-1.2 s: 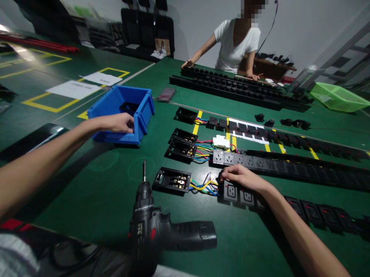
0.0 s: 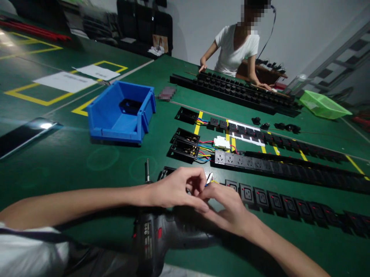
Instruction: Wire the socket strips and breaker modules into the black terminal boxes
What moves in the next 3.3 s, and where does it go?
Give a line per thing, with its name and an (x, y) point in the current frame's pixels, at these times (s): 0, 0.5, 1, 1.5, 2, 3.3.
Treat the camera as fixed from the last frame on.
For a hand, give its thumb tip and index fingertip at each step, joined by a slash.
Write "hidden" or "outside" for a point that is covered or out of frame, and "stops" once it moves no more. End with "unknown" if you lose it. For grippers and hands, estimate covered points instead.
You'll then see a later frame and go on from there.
black terminal box with wires: (166, 173) (181, 180) (178, 180) (179, 180) (179, 180) (176, 170)
small metal screw: hidden (203, 204) (200, 200) (197, 197) (197, 199) (185, 203)
left hand: (209, 212)/(201, 190) (190, 192)/(193, 180) (177, 191)/(184, 172) (177, 191)/(184, 173) (178, 191)/(185, 173) (185, 210)/(190, 197)
right hand: (200, 211)/(199, 203) (203, 211)/(205, 206) (210, 210)/(210, 206) (202, 206)/(200, 203) (166, 244)/(158, 210) (193, 211)/(189, 211)

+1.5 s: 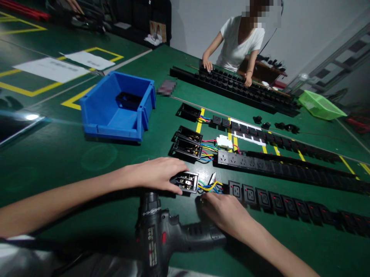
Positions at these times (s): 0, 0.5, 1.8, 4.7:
black cordless drill: (165, 235) (163, 236) (165, 237) (301, 222)
black terminal box with wires: (184, 182) (184, 182) (182, 173) (182, 173)
small metal screw: (202, 199) (202, 202) (193, 209) (190, 163)
left hand: (182, 193)/(188, 174) (182, 193)/(188, 174) (193, 217)/(198, 202) (188, 166)/(193, 159)
right hand: (207, 208)/(204, 204) (172, 249)/(162, 214) (202, 217)/(198, 218) (285, 242)/(271, 232)

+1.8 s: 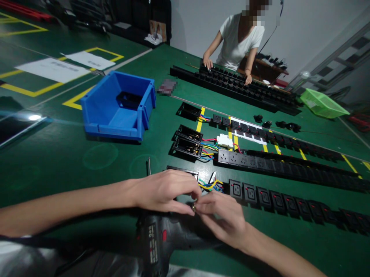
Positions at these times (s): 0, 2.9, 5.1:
black cordless drill: (165, 234) (301, 220) hidden
black terminal box with wires: (183, 172) (183, 172) (187, 184)
small metal screw: (194, 207) (190, 162) hidden
left hand: (194, 215)/(198, 200) (188, 165)/(193, 157) (193, 184)/(197, 179)
right hand: (202, 215)/(199, 216) (285, 240)/(271, 230) unknown

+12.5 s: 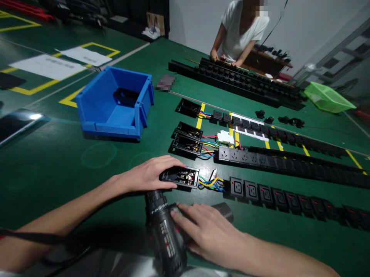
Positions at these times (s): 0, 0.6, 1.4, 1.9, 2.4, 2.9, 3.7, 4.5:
left hand: (176, 186)/(186, 168) (170, 185)/(175, 165) (172, 185)/(177, 165) (171, 184)/(176, 165) (168, 183)/(173, 163) (169, 183)/(174, 164) (170, 182)/(176, 163) (170, 181)/(178, 160)
right hand: (186, 245)/(174, 213) (219, 187)/(220, 185) (216, 187)/(217, 187) (216, 187)/(218, 187) (216, 187)/(216, 187) (216, 185)/(215, 186) stops

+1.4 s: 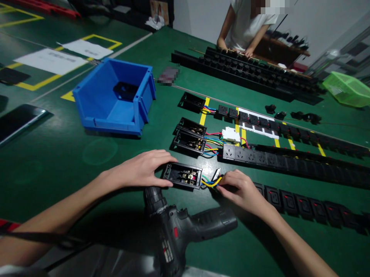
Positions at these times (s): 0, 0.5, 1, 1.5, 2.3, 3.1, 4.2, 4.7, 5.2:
left hand: (171, 185)/(178, 164) (171, 184)/(177, 163) (168, 183)/(174, 162) (169, 182)/(175, 162) (170, 182)/(177, 162) (170, 181)/(179, 159) (145, 132)/(143, 129) (139, 131)/(133, 119) (144, 132)/(136, 124)

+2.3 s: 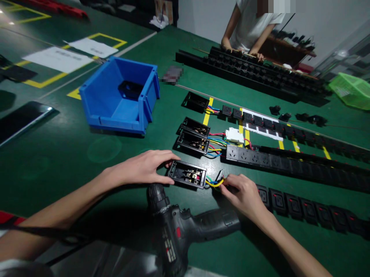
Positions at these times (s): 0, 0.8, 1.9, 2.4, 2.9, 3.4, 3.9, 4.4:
left hand: (173, 182)/(180, 162) (173, 181)/(182, 159) (150, 132)/(148, 128) (143, 130)/(137, 118) (148, 131)/(140, 123) (147, 131)/(140, 122) (145, 130)/(135, 125) unknown

